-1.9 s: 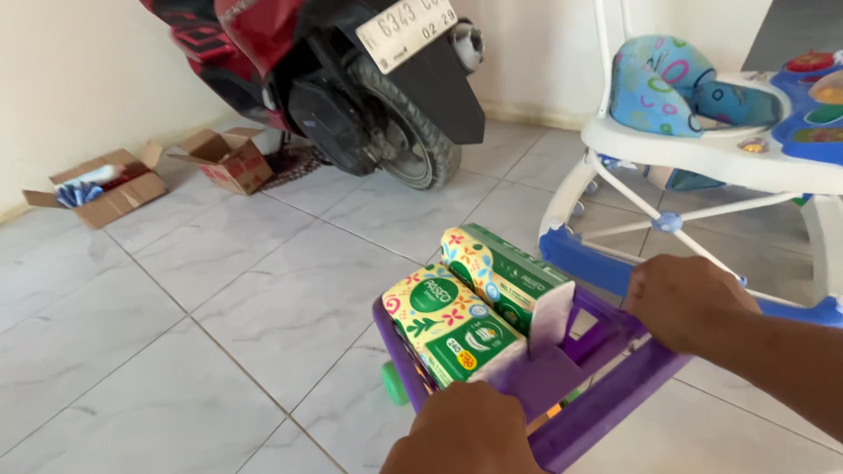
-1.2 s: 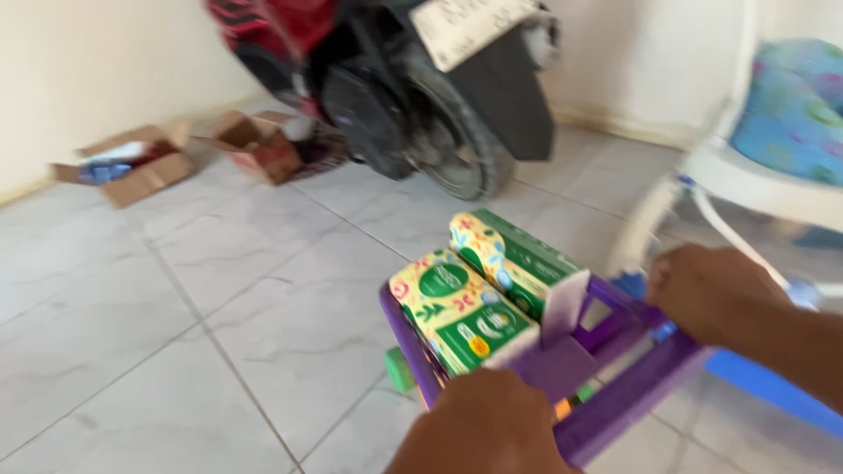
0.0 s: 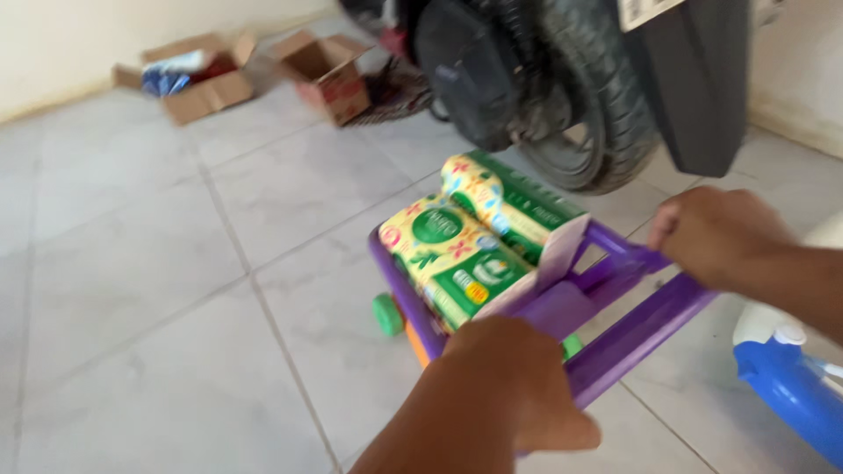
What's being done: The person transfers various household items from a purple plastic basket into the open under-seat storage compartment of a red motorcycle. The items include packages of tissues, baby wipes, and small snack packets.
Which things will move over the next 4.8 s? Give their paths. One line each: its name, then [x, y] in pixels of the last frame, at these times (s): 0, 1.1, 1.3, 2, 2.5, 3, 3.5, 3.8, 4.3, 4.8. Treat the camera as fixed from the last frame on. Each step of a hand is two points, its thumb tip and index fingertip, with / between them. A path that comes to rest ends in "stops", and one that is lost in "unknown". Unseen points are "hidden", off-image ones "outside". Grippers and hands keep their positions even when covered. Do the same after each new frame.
purple plastic toy shopping cart: [527, 303] [422, 191] [423, 172] [402, 129] [376, 104] [378, 85] [377, 67] [375, 62] stops
left hand: [565, 434]/[530, 414] [431, 229]/[416, 238] [423, 212]/[411, 220] [371, 145]/[374, 148] [350, 111]/[355, 114] [352, 93]/[357, 94] [354, 72]/[357, 75] [361, 66]/[359, 69] [356, 60]/[355, 65] [358, 44]/[353, 55]
right hand: [669, 250]/[659, 261] [504, 155]/[500, 164] [494, 151]/[495, 153] [467, 125]/[474, 131] [432, 97]/[439, 101] [425, 83]/[431, 89] [424, 68]/[429, 73] [422, 61]/[427, 67] stops

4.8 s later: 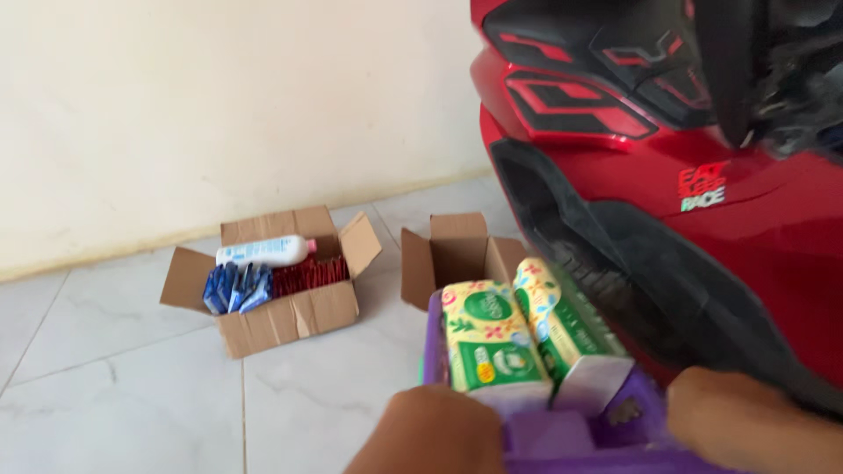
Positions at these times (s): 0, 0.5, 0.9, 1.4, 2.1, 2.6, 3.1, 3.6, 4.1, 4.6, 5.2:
purple plastic toy shopping cart: [543, 421] [507, 278] stops
yellow and green Paseo tissue pack: [570, 329] [570, 329] [570, 329] [550, 340] [518, 347] [543, 333] [535, 272] [528, 297] [518, 298] [506, 305] [509, 295]
left hand: [504, 455]/[459, 436] [498, 392]/[472, 383] [487, 312]/[462, 307] [528, 266]/[512, 248] [512, 271]/[495, 244] [502, 238]/[487, 224] [470, 185]/[487, 218] [451, 225]/[466, 255] [457, 227]/[465, 257] [464, 235]/[451, 272] [466, 209]/[431, 238]
right hand: [687, 409]/[697, 411] [622, 391]/[633, 361] [555, 339]/[595, 317] [538, 350]/[562, 288] [508, 343]/[547, 295] [525, 281]/[552, 254] [567, 181]/[576, 187] [539, 210]/[527, 231] [534, 217]/[532, 241] [532, 262]/[561, 260] [551, 243]/[586, 244]

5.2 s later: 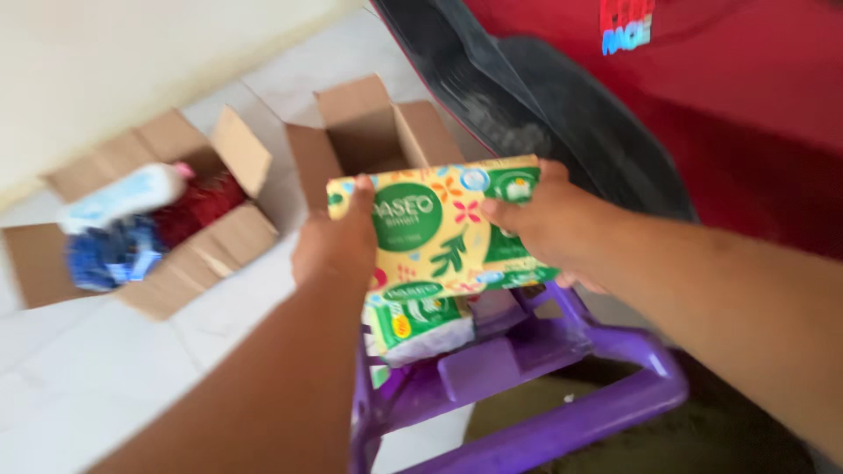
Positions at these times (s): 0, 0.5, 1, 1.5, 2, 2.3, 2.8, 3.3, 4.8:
yellow and green Paseo tissue pack: [445, 230] outside hidden hidden outside outside outside outside hidden
yellow and green Paseo tissue pack: [415, 323] [415, 323] hidden hidden hidden hidden hidden hidden [396, 235]
left hand: [368, 175]/[334, 211] outside unknown
right hand: [487, 205]/[527, 183] outside unknown

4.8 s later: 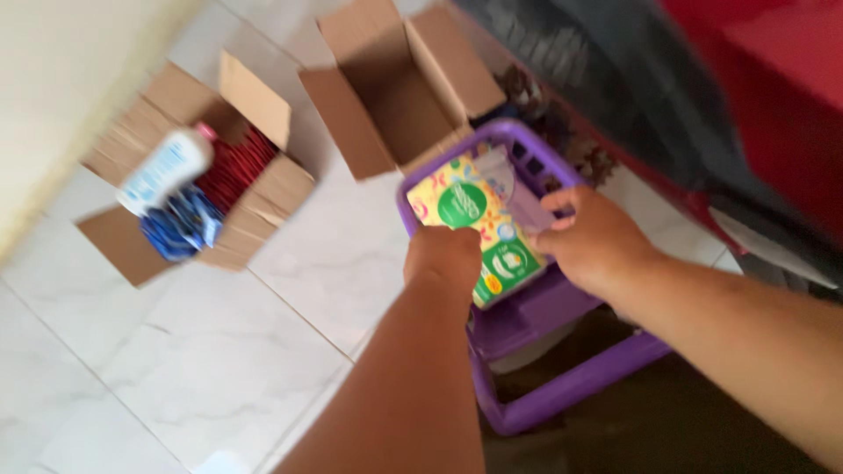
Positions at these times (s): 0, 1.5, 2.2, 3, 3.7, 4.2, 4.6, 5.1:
yellow and green Paseo tissue pack: [477, 224] [812, 60] outside outside outside outside outside outside
left hand: [458, 265]/[463, 256] outside/[825, 7] unknown
right hand: [530, 240]/[546, 209] outside outside outside outside outside outside outside

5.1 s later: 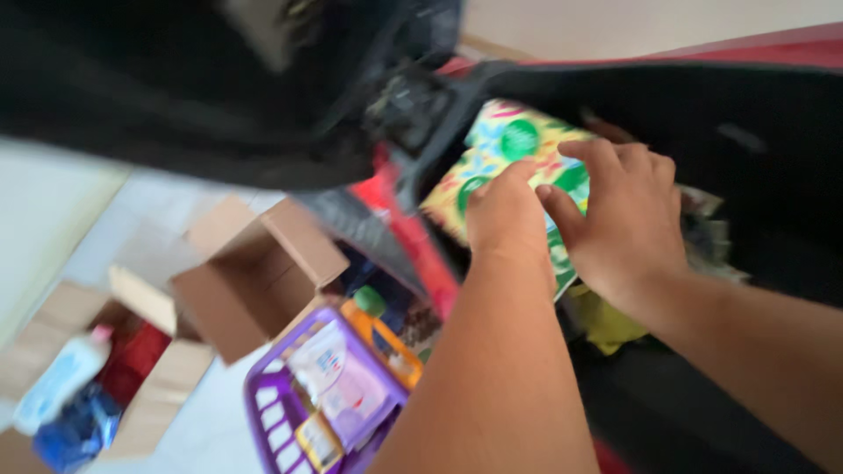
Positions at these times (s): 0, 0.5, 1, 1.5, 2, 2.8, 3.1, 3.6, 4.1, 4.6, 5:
pink and white Mitu baby wipes pack: [339, 384] [339, 384] [339, 384] [343, 337] [339, 339] [305, 352] [399, 323] [644, 325] [612, 326] [606, 342] [606, 342]
left hand: [527, 158]/[532, 169] [306, 347]/[319, 347] [286, 345]/[297, 347] [318, 327]/[310, 337] [324, 330]/[321, 334] [279, 338]/[272, 323] [364, 296]/[354, 279] [583, 296]/[544, 299] [596, 293]/[548, 300] [586, 270]/[573, 287] [439, 267]/[409, 249]
right hand: [543, 197]/[567, 146] [334, 366]/[332, 322] [331, 376]/[339, 357] [351, 353]/[379, 350] [347, 359]/[387, 344] [360, 381]/[408, 321] [465, 359]/[537, 289] [669, 387]/[759, 338] [641, 381]/[681, 321] [606, 344]/[677, 284] [461, 300]/[521, 235]

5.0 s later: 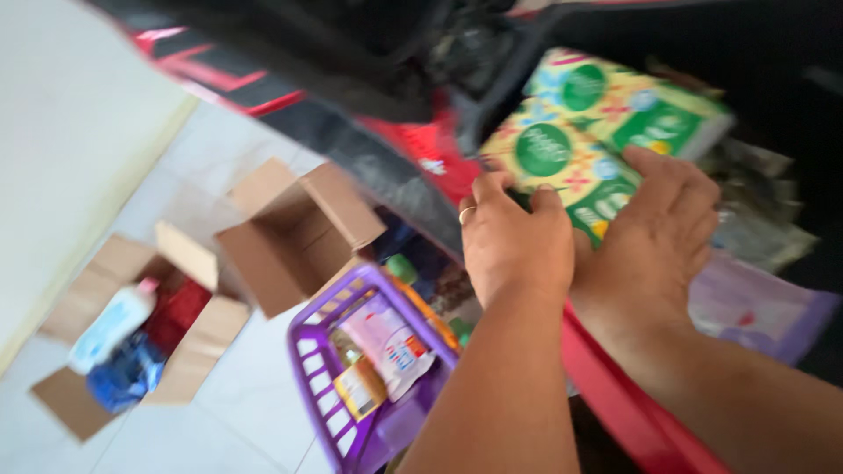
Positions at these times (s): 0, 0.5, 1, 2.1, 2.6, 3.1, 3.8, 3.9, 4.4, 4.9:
pink Mitu baby wipes pack with red label: [389, 345] [389, 345] [389, 345] [404, 304] [391, 312] [355, 300] [648, 204] [683, 224] [674, 280] [683, 279]
left hand: [541, 193]/[501, 181] [350, 267]/[335, 260] [344, 287]/[340, 285] [386, 287]/[370, 283] [365, 291]/[353, 282] [301, 291]/[289, 287] [547, 165]/[555, 164] [587, 186]/[584, 184] [637, 253]/[615, 256] [647, 228]/[633, 233]
right hand: [561, 232]/[641, 152] [379, 296]/[397, 227] [381, 331]/[415, 329] [406, 311]/[419, 313] [394, 316]/[418, 309] [358, 313]/[420, 276] [665, 252]/[788, 205] [705, 272]/[831, 236] [713, 323]/[783, 282] [703, 307]/[792, 265]

